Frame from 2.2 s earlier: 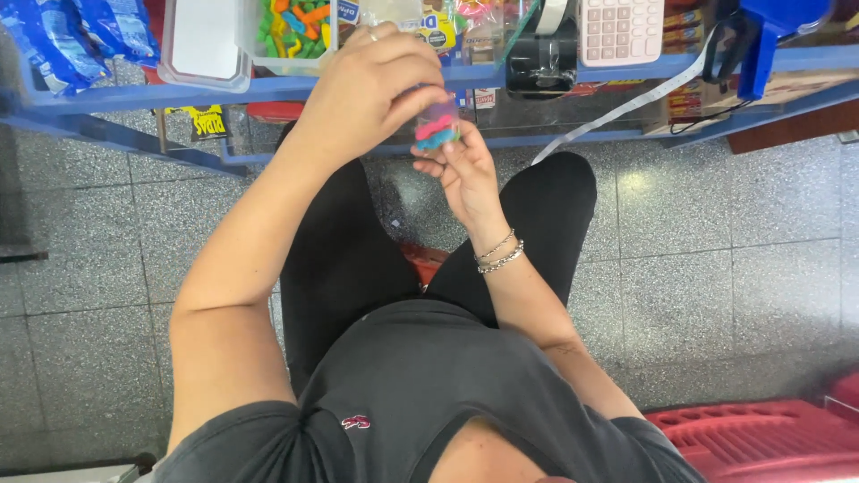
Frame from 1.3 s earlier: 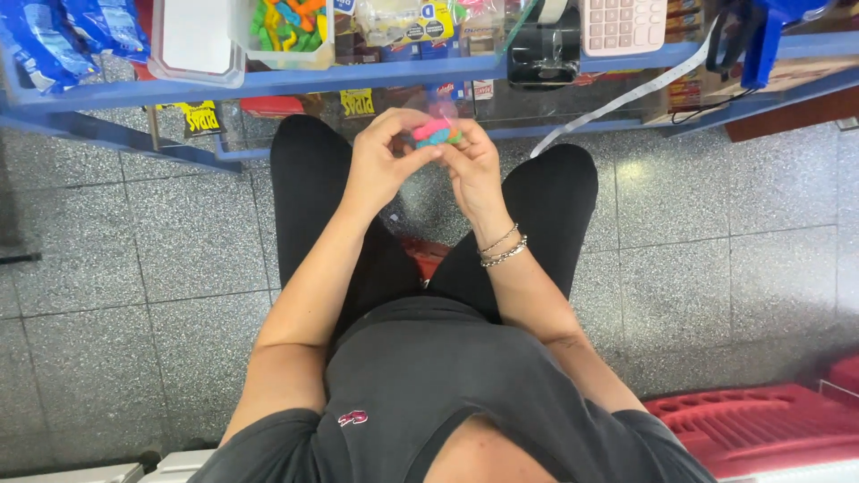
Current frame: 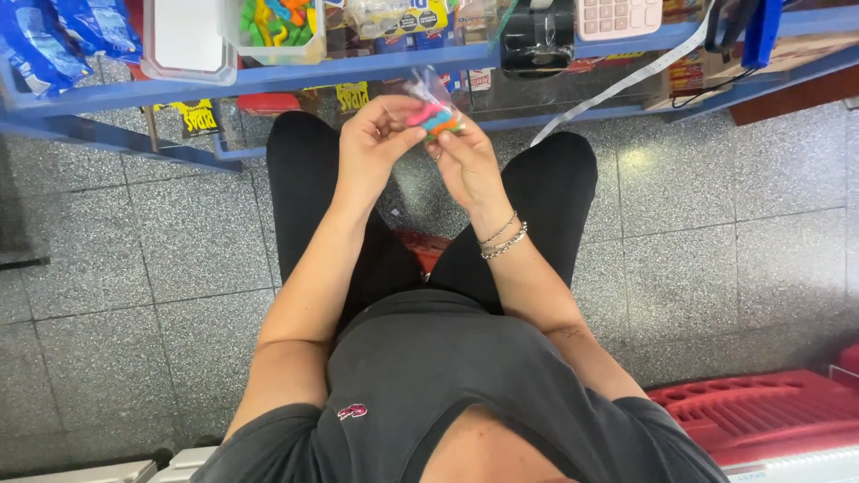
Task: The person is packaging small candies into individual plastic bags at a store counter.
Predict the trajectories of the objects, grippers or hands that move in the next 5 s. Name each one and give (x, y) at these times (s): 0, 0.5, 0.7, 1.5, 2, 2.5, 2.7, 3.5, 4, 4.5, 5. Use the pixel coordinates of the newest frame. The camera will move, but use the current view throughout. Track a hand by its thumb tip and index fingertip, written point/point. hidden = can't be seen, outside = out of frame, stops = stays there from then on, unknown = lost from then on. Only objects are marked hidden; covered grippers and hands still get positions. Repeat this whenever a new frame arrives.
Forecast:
clear bag of multicolored gummy worms: (435, 113) (431, 108) (434, 105) (433, 112) (426, 112) (448, 110) (450, 117) (455, 155) (442, 160) (439, 173) (451, 160)
yellow gummy worm: hidden hidden hidden hidden (404, 80) (437, 103) (444, 105) (451, 150) (440, 152) (438, 159) (442, 149)
left hand: (432, 130)/(421, 100) (413, 120)/(400, 95) (382, 117)/(376, 98) unknown
right hand: (436, 134)/(439, 108) (450, 122)/(434, 99) (458, 121)/(443, 95) (456, 124)/(444, 93) (447, 125)/(432, 93) (460, 125)/(449, 92) (461, 129)/(453, 89) (471, 133)/(464, 127) (468, 144)/(464, 135) (469, 152)/(456, 156) (482, 141)/(465, 149)

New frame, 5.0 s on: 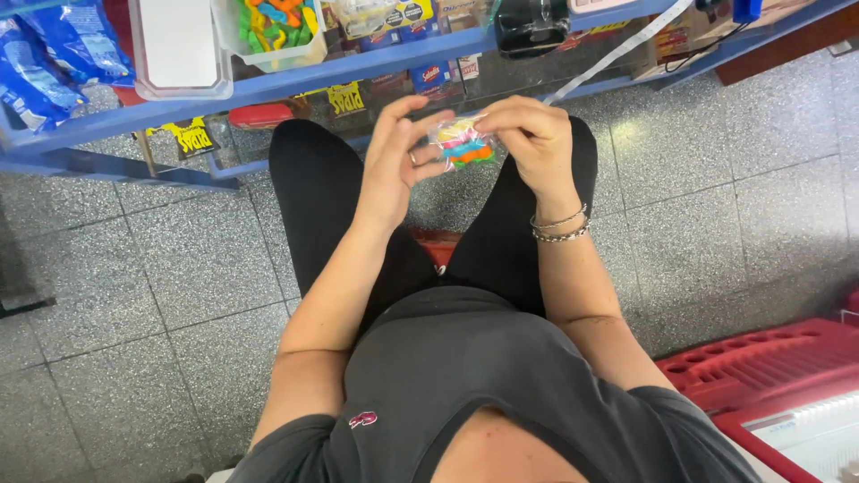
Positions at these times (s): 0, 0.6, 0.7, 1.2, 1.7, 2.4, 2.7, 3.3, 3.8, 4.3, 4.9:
clear bag of multicolored gummy worms: (464, 142) (463, 145) (462, 143) (465, 124) (470, 136) (468, 142) (464, 142) (453, 122) (449, 113) (435, 117) (439, 122)
yellow gummy worm: (454, 133) (461, 129) (456, 127) (458, 109) (463, 122) (460, 128) (455, 127) (443, 108) (444, 102) (419, 121) (424, 118)
left hand: (410, 127)/(422, 102) (450, 133)/(452, 125) (447, 130)/(449, 122) (448, 123)/(451, 116) (451, 127)/(453, 119) (449, 132)/(452, 123) (445, 131)/(447, 122) (436, 114)/(437, 104) (435, 113)/(436, 100) (441, 122)/(429, 95) (449, 118)/(438, 101)
right hand: (493, 120)/(478, 130) (513, 111)/(499, 91) (572, 123)/(540, 122) (712, 309)/(655, 315) (547, 5)/(542, 18) (560, 22)/(559, 44) (552, 22)/(559, 41) (541, 81)/(540, 85) (459, 122)/(477, 84) (443, 124)/(472, 83) (442, 137)/(453, 128)

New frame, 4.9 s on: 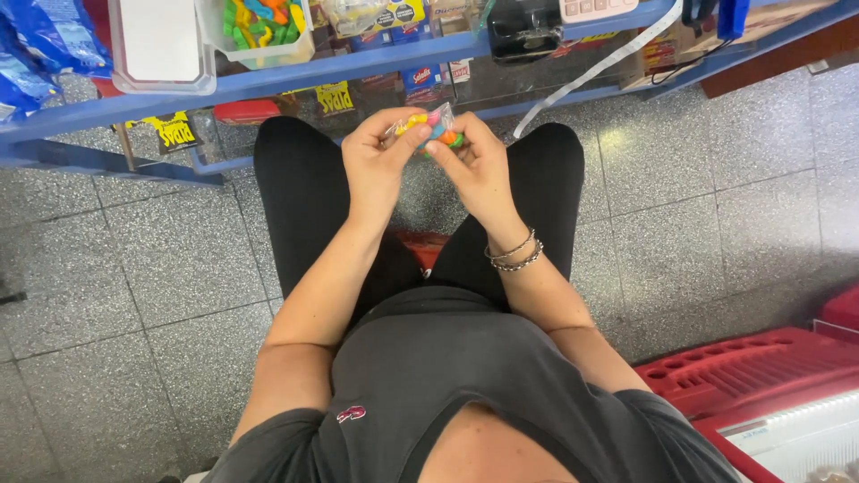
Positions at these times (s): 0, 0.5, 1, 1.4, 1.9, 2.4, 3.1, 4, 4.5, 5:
clear bag of multicolored gummy worms: (427, 129) (441, 8) stops
small clear plastic bag: hidden hidden hidden hidden hidden outside (391, 82) (406, 137) (424, 143) (431, 133)
left hand: (437, 125)/(426, 107) (444, 46)/(446, 22) (392, 26)/(403, 6) (346, 37)/(356, 14) (350, 7)/outside outside (366, 85)/(366, 77) (380, 116)/(375, 123) (397, 131)/(394, 137) (413, 130)/(414, 127)
right hand: (430, 143)/(441, 135) (461, 121)/(459, 105) (455, 124)/(449, 116) (447, 125)/(441, 119) (444, 131)/(440, 126) (443, 134)/(439, 130) (424, 95)/(421, 88) (435, 117)/(435, 116) (449, 123)/(452, 125) (453, 120)/(455, 111)

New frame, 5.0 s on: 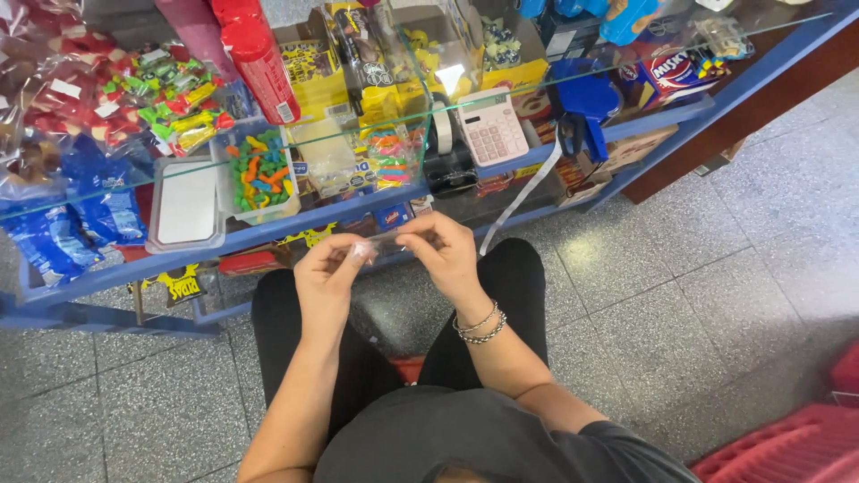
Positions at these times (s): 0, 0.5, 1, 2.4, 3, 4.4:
small clear plastic bag: (383, 246) (378, 227) (377, 234) hidden hidden hidden
left hand: (369, 245)/(369, 243) (384, 246)/(377, 246) (355, 242)/(350, 250) (375, 271)/(374, 275) (373, 283)/(369, 279) (372, 267)/(373, 262)
right hand: (397, 234)/(397, 228) (368, 257)/(376, 245) (383, 243)/(389, 245) (385, 270)/(383, 261) (383, 272)/(378, 267) (385, 265)/(381, 256)

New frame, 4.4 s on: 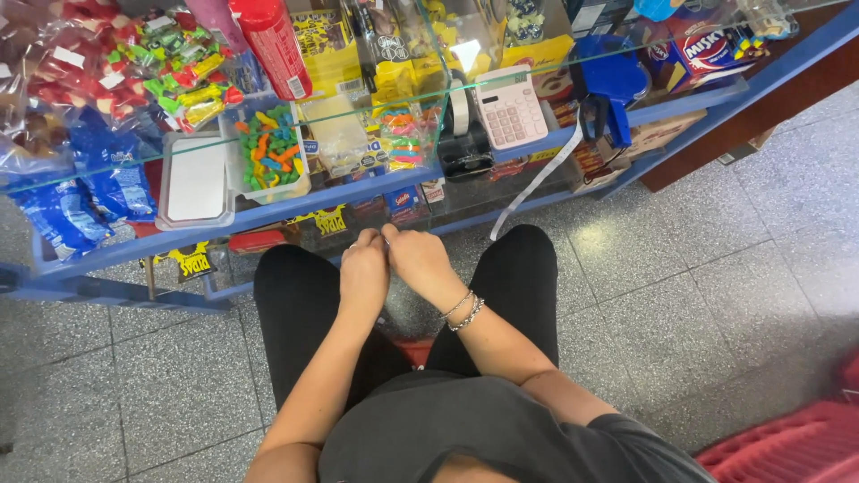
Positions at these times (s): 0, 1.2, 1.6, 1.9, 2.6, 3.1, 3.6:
small clear plastic bag: hidden (386, 225) (376, 218) (400, 196) (392, 200) (393, 202) (404, 184)
orange gummy worm: hidden hidden hidden hidden (363, 191) (394, 208) (409, 194)
left hand: (383, 251)/(383, 247) (402, 222)/(371, 183) (396, 222)/(354, 176) (283, 169)/(283, 159) (348, 196)/(353, 189) (389, 181)/(382, 196) (264, 159)/(268, 168)
right hand: (395, 250)/(392, 241) (417, 215)/(410, 214) (397, 213)/(396, 212) (413, 199)/(409, 203) (412, 199)/(403, 200) (397, 211)/(394, 211) (416, 198)/(410, 188)

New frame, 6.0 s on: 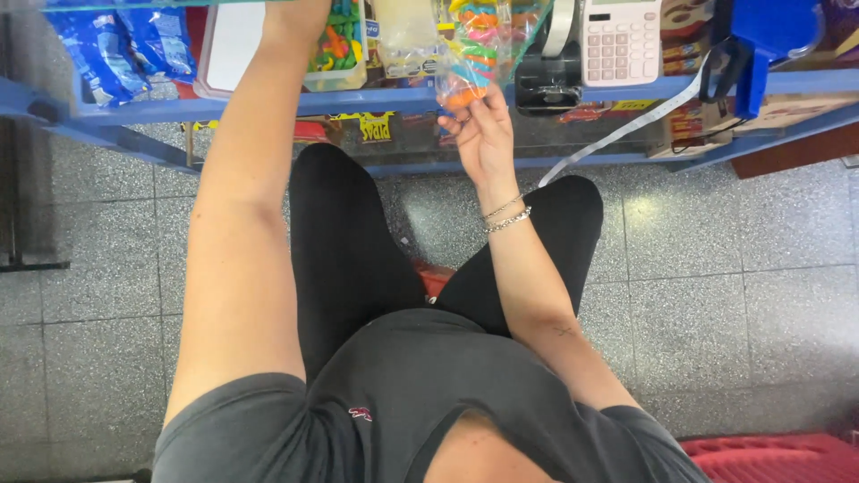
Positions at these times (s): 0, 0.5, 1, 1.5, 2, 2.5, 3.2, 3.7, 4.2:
small clear plastic bag: (460, 85) (463, 89) (457, 96) (441, 113) (451, 118) (433, 106) (435, 117) (436, 129) (423, 131)
orange gummy worm: (464, 98) (466, 102) (461, 109) (444, 123) (448, 135) (443, 135) (436, 135) (427, 138) (418, 141)
yellow and blue gummy worms: hidden hidden hidden (432, 103) (452, 121) (433, 116) (436, 126) (438, 133) (426, 135)
right hand: (474, 99)/(475, 89) (476, 102)/(478, 91) (471, 107)/(472, 94) (460, 119)/(453, 110) (452, 126)/(453, 105) (459, 126)/(452, 117) (439, 141)/(440, 123) (438, 140)/(442, 114) (440, 138)/(441, 122)

